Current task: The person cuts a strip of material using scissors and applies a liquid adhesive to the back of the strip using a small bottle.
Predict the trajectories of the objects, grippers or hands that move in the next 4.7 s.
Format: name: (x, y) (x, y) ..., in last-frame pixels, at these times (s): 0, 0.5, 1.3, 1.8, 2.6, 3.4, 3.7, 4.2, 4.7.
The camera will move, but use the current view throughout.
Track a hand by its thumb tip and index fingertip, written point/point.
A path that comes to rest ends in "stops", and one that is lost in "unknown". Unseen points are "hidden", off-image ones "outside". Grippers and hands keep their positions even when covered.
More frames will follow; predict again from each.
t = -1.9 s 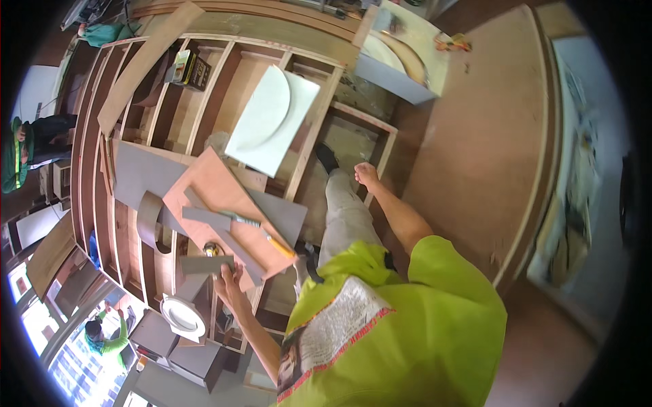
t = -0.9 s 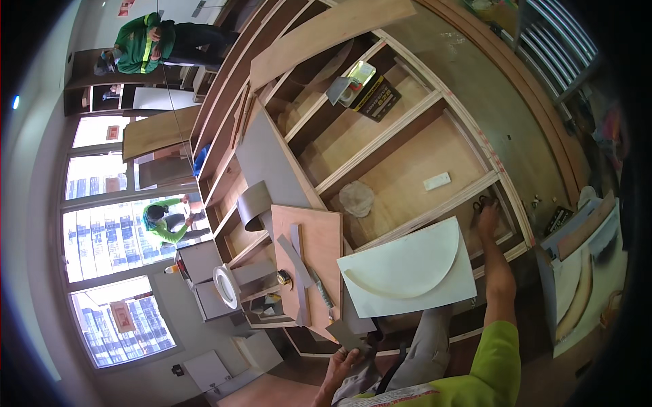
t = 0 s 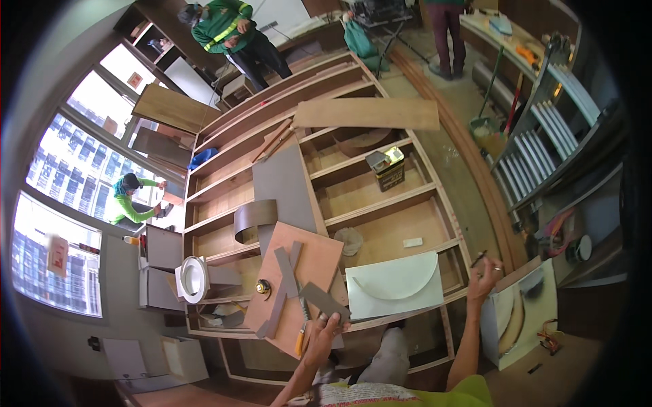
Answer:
dark brown laminate strip: (325, 302) (223, 318) (179, 310) (186, 311) (181, 312) (175, 316) stops
black-handled scissors: (479, 258) (253, 353) (240, 333) (227, 349) (221, 348) (224, 349) stops
left hand: (336, 316)/(342, 314) (232, 325)/(240, 322) (190, 327)/(196, 329) (196, 328)/(204, 333) (192, 331)/(200, 335) (185, 336)/(193, 335) stops
right hand: (479, 265)/(484, 257) (255, 356)/(248, 349) (242, 351)/(245, 340) (227, 363)/(237, 354) (218, 364)/(235, 353) (226, 364)/(234, 360) stops

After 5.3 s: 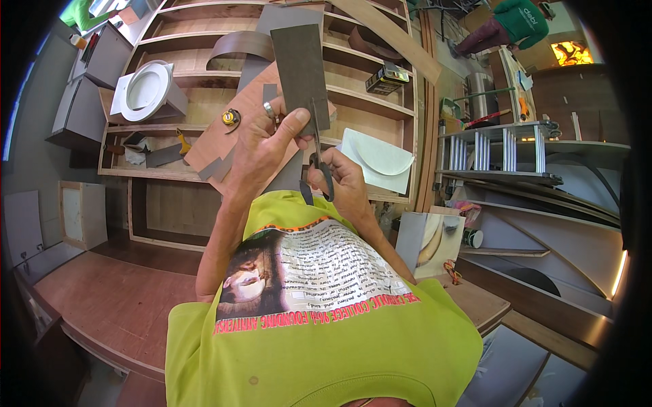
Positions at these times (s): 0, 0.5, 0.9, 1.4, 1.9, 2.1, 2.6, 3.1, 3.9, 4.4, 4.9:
dark brown laminate strip: (302, 77) (294, 81) (291, 84) (292, 82) (292, 84) (291, 84) (291, 87) (292, 88) (305, 92) (303, 91) (310, 116)
black-handled scissors: (317, 151) (315, 152) (315, 152) (316, 154) (314, 155) (313, 156) (311, 157) (310, 158) (317, 160) (315, 158) (373, 122)
left hand: (307, 114)/(317, 114) (298, 110)/(310, 115) (292, 109)/(308, 112) (295, 114)/(306, 114) (297, 115)/(302, 117) (294, 113)/(302, 120) (294, 116)/(300, 120) (295, 118)/(300, 120) (306, 126)/(317, 118) (301, 123)/(311, 123) (299, 143)/(286, 158)
right hand: (306, 174)/(313, 173) (304, 174)/(308, 171) (306, 178)/(308, 170) (306, 177)/(310, 171) (304, 181)/(309, 175) (307, 182)/(306, 176) (304, 183)/(305, 178) (302, 184)/(306, 180) (305, 184)/(311, 180) (303, 182)/(307, 178) (337, 148)/(348, 127)

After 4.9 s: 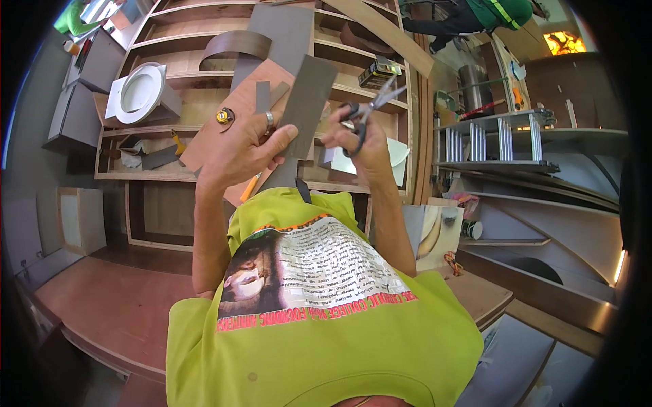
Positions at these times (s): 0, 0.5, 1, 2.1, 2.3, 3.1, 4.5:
dark brown laminate strip: (305, 105) (313, 90) (316, 95) (325, 113) (325, 111) (328, 110) (335, 116)
black-handled scissors: (368, 110) (355, 102) (318, 151) (319, 158) (319, 159) (319, 155) (321, 152)
left hand: (293, 131)/(282, 148) (297, 118)/(300, 120) (295, 120)/(297, 122) (297, 135)/(303, 134) (297, 135)/(303, 132) (300, 131)/(306, 127) (307, 136)/(313, 137)
right hand: (332, 137)/(342, 116) (316, 119)/(333, 107) (309, 175)/(312, 160) (311, 186)/(317, 174) (311, 186)/(318, 178) (311, 182)/(318, 175) (311, 181)/(319, 173)

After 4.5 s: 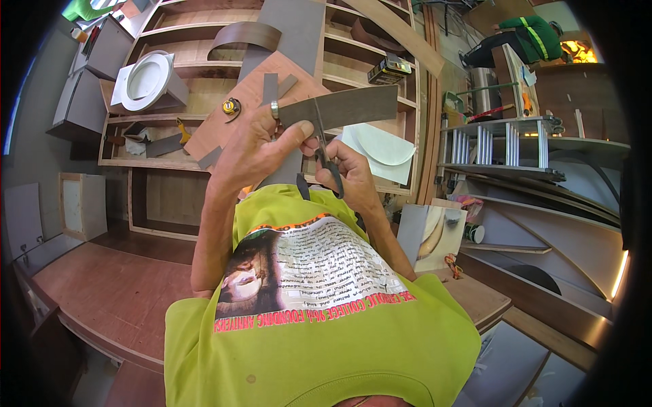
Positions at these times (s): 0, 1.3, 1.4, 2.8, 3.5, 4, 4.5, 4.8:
dark brown laminate strip: (338, 109) (308, 91) (308, 90) (298, 86) (296, 94) (299, 93) (303, 90) (313, 95)
black-handled scissors: (323, 146) (357, 108) (357, 108) (323, 147) (319, 156) (315, 151) (317, 147) (324, 152)
left hand: (309, 128)/(315, 129) (299, 116)/(307, 117) (298, 116)/(307, 118) (309, 115)/(305, 109) (308, 121)/(309, 116) (297, 109)/(300, 119) (300, 105)/(303, 113) (310, 113)/(310, 120)
right hand: (311, 174)/(320, 167) (325, 127)/(346, 101) (325, 127)/(346, 101) (320, 170)/(313, 159) (311, 174)/(311, 162) (308, 175)/(305, 160) (306, 168)/(305, 156) (310, 169)/(311, 156)

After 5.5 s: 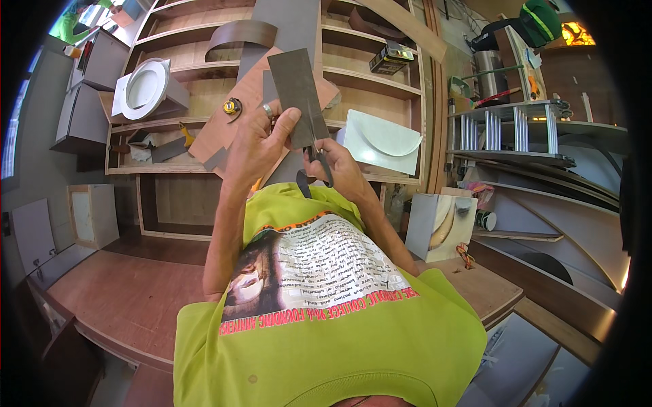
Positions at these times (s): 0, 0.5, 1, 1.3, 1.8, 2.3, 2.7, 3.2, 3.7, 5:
dark brown laminate strip: (297, 97) (268, 98) (248, 103) (240, 105) (176, 139) (177, 155) (209, 190) (190, 216) (172, 225) (86, 178)
black-handled scissors: (315, 149) (328, 158) (326, 114) (313, 121) (297, 170) (286, 164) (283, 149) (259, 139) (259, 139) hidden
left hand: (298, 111)/(302, 120) (272, 113)/(277, 124) (254, 117)/(267, 121) (242, 119)/(254, 122) (180, 147)/(191, 147) (184, 161)/(188, 157) (213, 191)/(213, 188) (200, 210)/(197, 218) (169, 231)/(162, 236) (72, 221)/(74, 221)
right hand: (306, 167)/(305, 156) (320, 170)/(320, 157) (305, 139)/(312, 118) (304, 139)/(314, 127) (295, 175)/(307, 171) (285, 171)/(299, 168) (285, 154)/(291, 149) (222, 178)/(223, 178) (174, 218)/(179, 217) (86, 181)/(85, 178)

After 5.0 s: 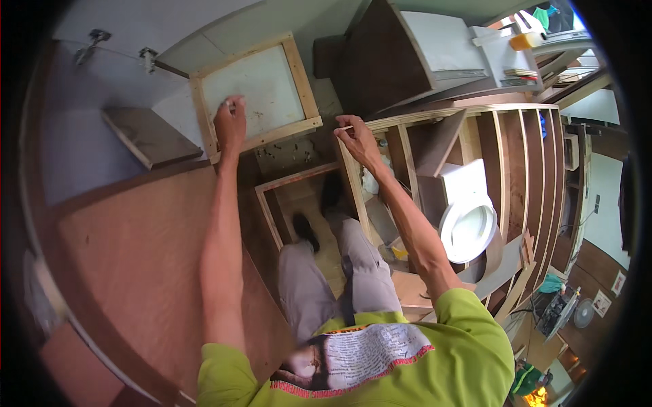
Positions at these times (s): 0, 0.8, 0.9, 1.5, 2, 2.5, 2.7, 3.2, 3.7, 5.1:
dark brown laminate strip: (343, 128) (274, 44) (274, 44) (274, 43) (274, 43) (274, 43) (275, 44) (275, 44) (273, 46) (279, 42)
left hand: (242, 99)/(242, 97) (255, 48)/(255, 46) (255, 48)/(254, 47) (259, 49)/(256, 44) (261, 49)/(255, 43) (263, 48)/(255, 43) (262, 50)/(256, 44) (261, 50)/(255, 44) (264, 49)/(257, 46) (276, 46)/(274, 38)
right hand: (338, 130)/(340, 118) (303, 44)/(305, 38) (298, 40)/(300, 33) (298, 33)/(300, 34) (299, 34)/(300, 34) (295, 39)/(301, 37) (294, 41)/(299, 41) stops

